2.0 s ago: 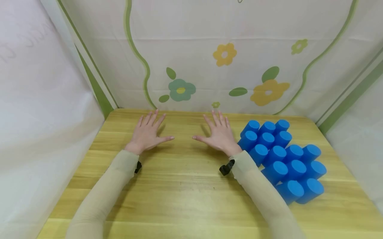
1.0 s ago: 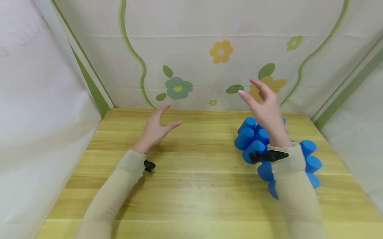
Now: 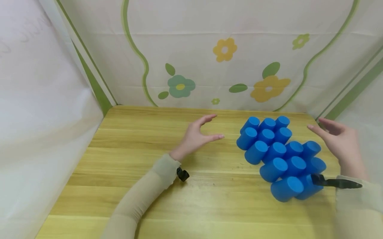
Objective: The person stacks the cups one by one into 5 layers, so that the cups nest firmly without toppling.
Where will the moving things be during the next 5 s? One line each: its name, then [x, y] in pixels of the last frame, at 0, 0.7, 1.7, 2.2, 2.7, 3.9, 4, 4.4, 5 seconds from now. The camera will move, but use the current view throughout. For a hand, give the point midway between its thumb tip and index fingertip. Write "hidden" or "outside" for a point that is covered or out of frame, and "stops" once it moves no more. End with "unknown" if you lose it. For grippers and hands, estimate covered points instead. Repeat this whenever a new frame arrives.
blue plastic cup: [247, 139] [247, 139] [247, 138] [247, 138] [221, 128] [156, 121] [154, 122] stops
blue plastic cup: [310, 149] [310, 149] [310, 149] [310, 149] [310, 149] [310, 149] [310, 149] [311, 148] [328, 137]
left hand: [221, 125] [232, 131] [254, 133] [252, 132] [225, 123] [155, 114] [152, 115] stops
right hand: [320, 122] [321, 143] [317, 144] [316, 144] [317, 144] [317, 144] [318, 144] [319, 144] [345, 130]

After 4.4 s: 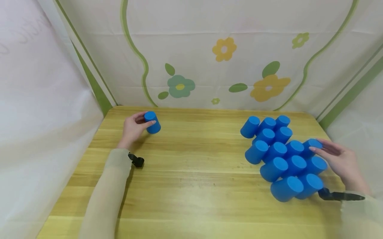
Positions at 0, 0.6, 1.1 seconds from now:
blue plastic cup: [311, 147] [329, 136] [303, 112]
right hand: [320, 143] [345, 129] [318, 105]

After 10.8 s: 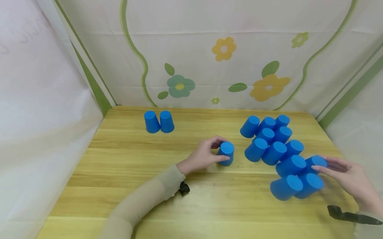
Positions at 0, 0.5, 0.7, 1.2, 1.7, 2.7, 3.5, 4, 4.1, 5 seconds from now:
blue plastic cup: [226, 153] [205, 141] [200, 137] [186, 120] [182, 113] [181, 121] stops
blue plastic cup: [315, 165] [315, 165] [315, 165] [315, 165] [315, 165] [315, 165] [338, 133] [281, 131] [271, 131] [216, 131]
left hand: [230, 152] [208, 137] [201, 133] [185, 116] [182, 107] [181, 116] stops
right hand: [323, 163] [323, 163] [323, 163] [322, 163] [323, 163] [322, 163] [359, 130] [295, 127] [283, 128] [220, 125]

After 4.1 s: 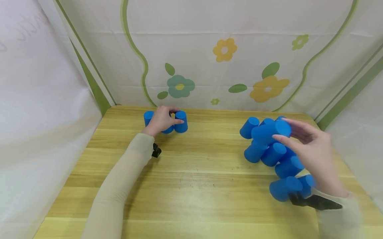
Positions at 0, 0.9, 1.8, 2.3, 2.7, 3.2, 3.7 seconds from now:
blue plastic cup: [271, 132] [216, 132] [197, 123] stops
left hand: [181, 116] [181, 116] [181, 116] [181, 116] [181, 116] [184, 112] [200, 117]
right hand: [283, 129] [221, 126] [196, 116] [193, 115] [194, 115] [207, 111] [243, 103]

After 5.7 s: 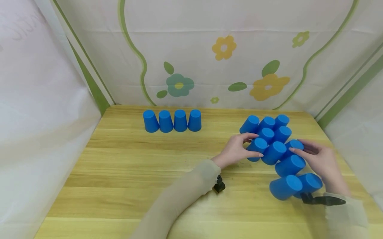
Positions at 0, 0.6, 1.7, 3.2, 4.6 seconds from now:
blue plastic cup: [257, 149] [256, 150] [221, 124] [209, 118] [209, 121]
left hand: [262, 147] [262, 147] [223, 119] [212, 113] [270, 145]

